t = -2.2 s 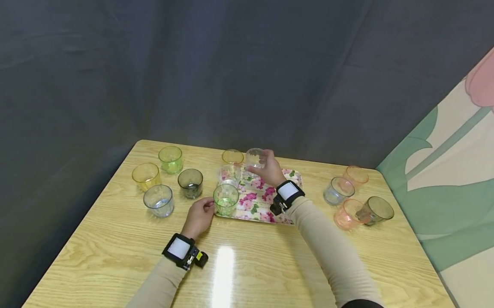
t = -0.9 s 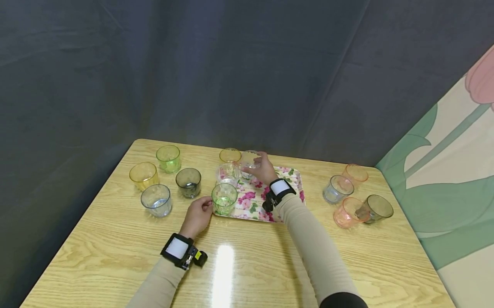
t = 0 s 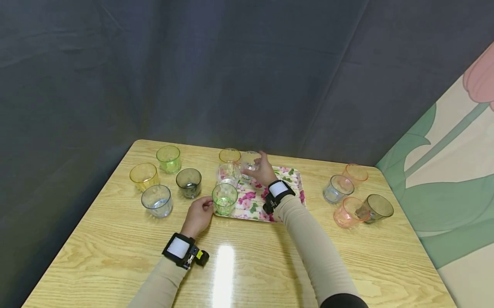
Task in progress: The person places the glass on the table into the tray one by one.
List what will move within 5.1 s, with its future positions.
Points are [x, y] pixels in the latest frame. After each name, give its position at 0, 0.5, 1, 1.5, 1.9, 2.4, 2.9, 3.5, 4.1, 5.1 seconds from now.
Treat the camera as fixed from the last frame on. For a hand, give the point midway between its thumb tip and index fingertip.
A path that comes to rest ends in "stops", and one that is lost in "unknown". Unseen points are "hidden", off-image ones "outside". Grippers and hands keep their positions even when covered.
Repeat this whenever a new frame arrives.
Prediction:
right hand: [257, 160] [267, 151] [284, 153] [312, 161] [338, 174] [376, 196] [384, 211] [373, 213] [356, 213] [361, 209]

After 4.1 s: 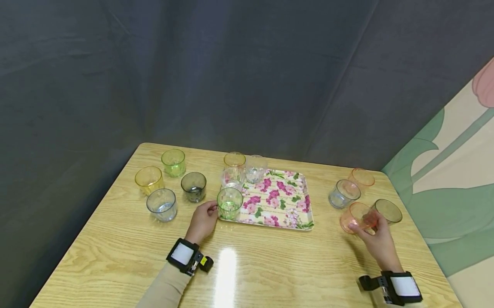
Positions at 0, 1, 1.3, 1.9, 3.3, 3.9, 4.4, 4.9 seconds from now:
pink glass: [356, 218] [355, 217] [348, 212] [329, 199] [271, 189] [263, 190] [257, 188] [255, 186]
right hand: [363, 218] [368, 214] [363, 209] [339, 197] [278, 188] [268, 188] [263, 185] [261, 185]

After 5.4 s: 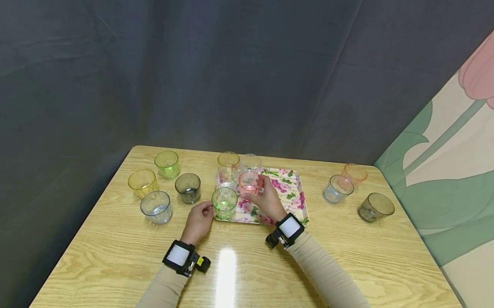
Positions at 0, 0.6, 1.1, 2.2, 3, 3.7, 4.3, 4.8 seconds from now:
blue glass: [338, 189] [338, 189] [338, 189] [337, 189] [337, 189] [334, 188] [316, 185] [289, 195]
right hand: [256, 184] [279, 183] [322, 171] [350, 184] [348, 185] [345, 184] [325, 183] [296, 193]

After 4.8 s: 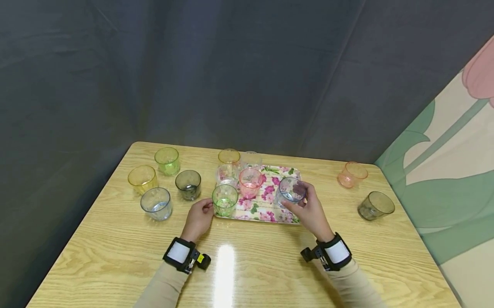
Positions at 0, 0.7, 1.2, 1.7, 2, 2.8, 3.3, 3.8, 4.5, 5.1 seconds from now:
blue glass: [289, 192] [265, 203] [258, 203] [253, 203] stops
right hand: [296, 191] [271, 203] [263, 202] [258, 203] [256, 203] [264, 203] [303, 204] [315, 220] stops

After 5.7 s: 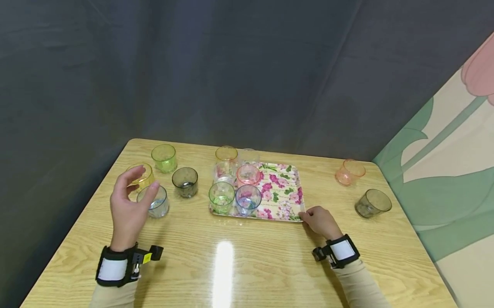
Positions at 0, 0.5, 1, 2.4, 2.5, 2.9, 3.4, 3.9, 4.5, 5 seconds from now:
blue glass: [154, 202] [154, 202] [153, 201] [155, 198] [157, 198] [166, 198] [190, 204] [231, 220] [253, 232] [254, 230]
left hand: [155, 176] [154, 187] [157, 194] [164, 193] [166, 193] [175, 193] [201, 204] [241, 221] [256, 228] [248, 222]
right hand: [309, 220] [309, 220] [309, 220] [310, 221] [309, 220] [317, 208] [307, 192] [275, 197] [272, 209] [264, 225]

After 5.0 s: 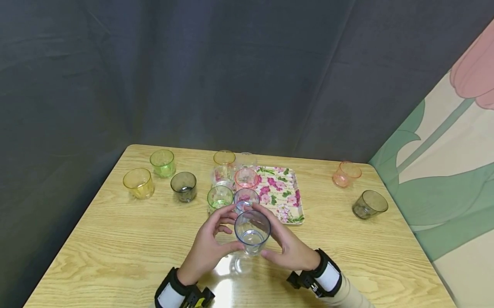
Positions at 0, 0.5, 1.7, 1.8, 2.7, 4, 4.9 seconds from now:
blue glass: [252, 232] [261, 224] [288, 186] [287, 182] [270, 169] stops
left hand: [246, 224] [229, 214] [216, 210] stops
right hand: [262, 227] [269, 221] [297, 182] [296, 177] [277, 166] [275, 164] [305, 198]

